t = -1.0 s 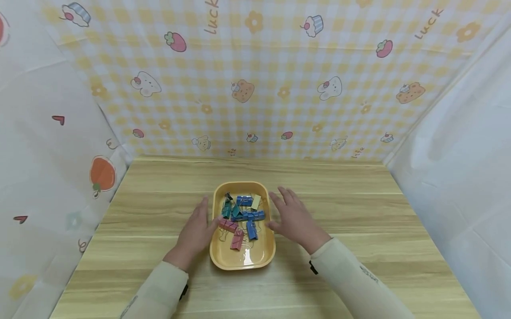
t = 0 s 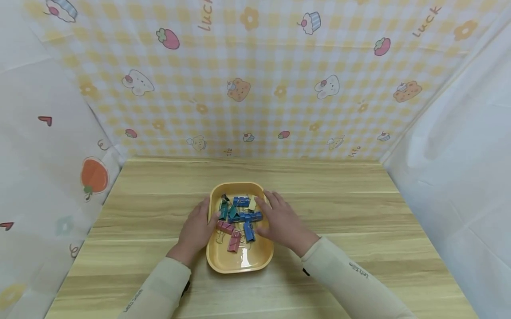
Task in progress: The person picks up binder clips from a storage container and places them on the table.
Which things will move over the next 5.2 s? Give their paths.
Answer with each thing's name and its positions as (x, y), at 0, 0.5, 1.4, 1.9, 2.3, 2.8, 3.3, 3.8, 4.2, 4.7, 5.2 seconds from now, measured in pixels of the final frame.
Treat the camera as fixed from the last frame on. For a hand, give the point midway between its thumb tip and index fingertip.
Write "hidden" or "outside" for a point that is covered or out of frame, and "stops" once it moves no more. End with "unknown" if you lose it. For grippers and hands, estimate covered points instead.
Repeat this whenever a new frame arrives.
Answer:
right hand: (252, 215) (245, 223) (240, 234) (240, 236) (240, 237) (240, 237) (240, 238) (241, 234) (241, 232) (241, 232) (247, 226)

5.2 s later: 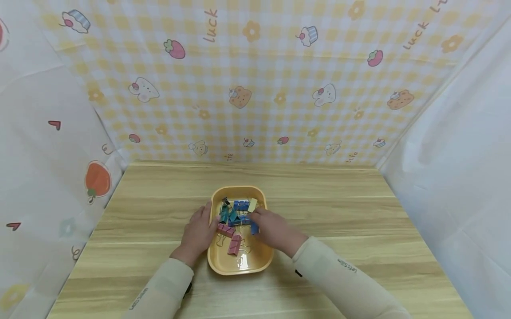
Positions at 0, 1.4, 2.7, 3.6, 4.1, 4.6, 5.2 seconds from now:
blue binder clip: (255, 229) (279, 209) (277, 218) stops
right hand: (247, 227) (274, 209) (276, 217) (276, 223) (276, 222) stops

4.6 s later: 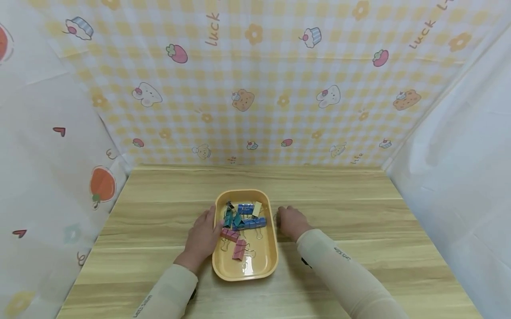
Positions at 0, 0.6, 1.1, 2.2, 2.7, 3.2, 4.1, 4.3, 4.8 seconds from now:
right hand: (278, 222) (279, 222) (278, 220) (271, 208) (255, 214) (243, 225) (232, 244) (232, 246) (230, 250)

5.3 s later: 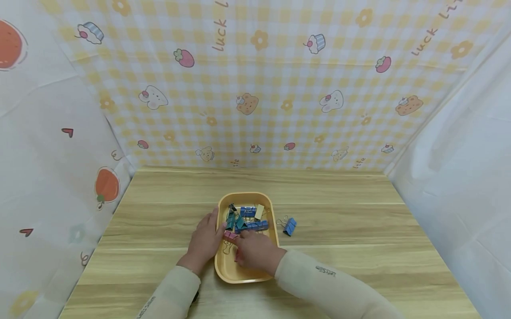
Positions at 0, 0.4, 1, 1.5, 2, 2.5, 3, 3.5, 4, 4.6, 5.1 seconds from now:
pink binder clip: (238, 256) (238, 257) (238, 257) (238, 256) (239, 255) (240, 254) (247, 243) (256, 229) (268, 220) (286, 215) (298, 217)
right hand: (233, 256) (235, 257) (237, 258) (237, 258) (237, 259) (238, 254) (244, 245) (253, 231) (265, 224) (283, 216) (295, 217)

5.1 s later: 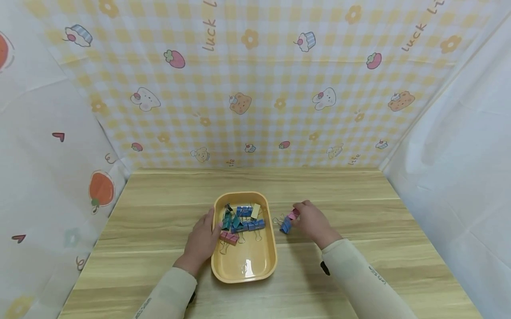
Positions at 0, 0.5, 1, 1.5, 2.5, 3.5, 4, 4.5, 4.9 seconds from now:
pink binder clip: (293, 215) (299, 217) (301, 219) (301, 221) (301, 223) (302, 223) hidden hidden hidden
right hand: (291, 216) (297, 218) (301, 220) (302, 223) (303, 227) (302, 224) (296, 206) (283, 202) (268, 202)

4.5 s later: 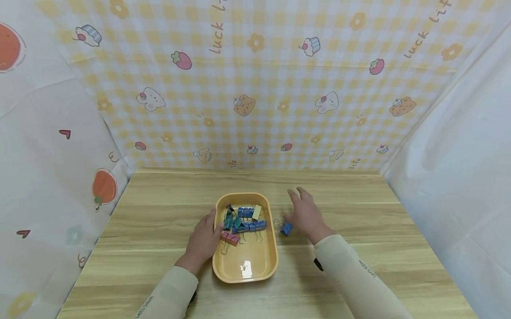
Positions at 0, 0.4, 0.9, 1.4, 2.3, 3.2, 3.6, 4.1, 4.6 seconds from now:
right hand: (284, 203) (270, 203) (256, 206) (249, 208) (245, 211) (246, 214) stops

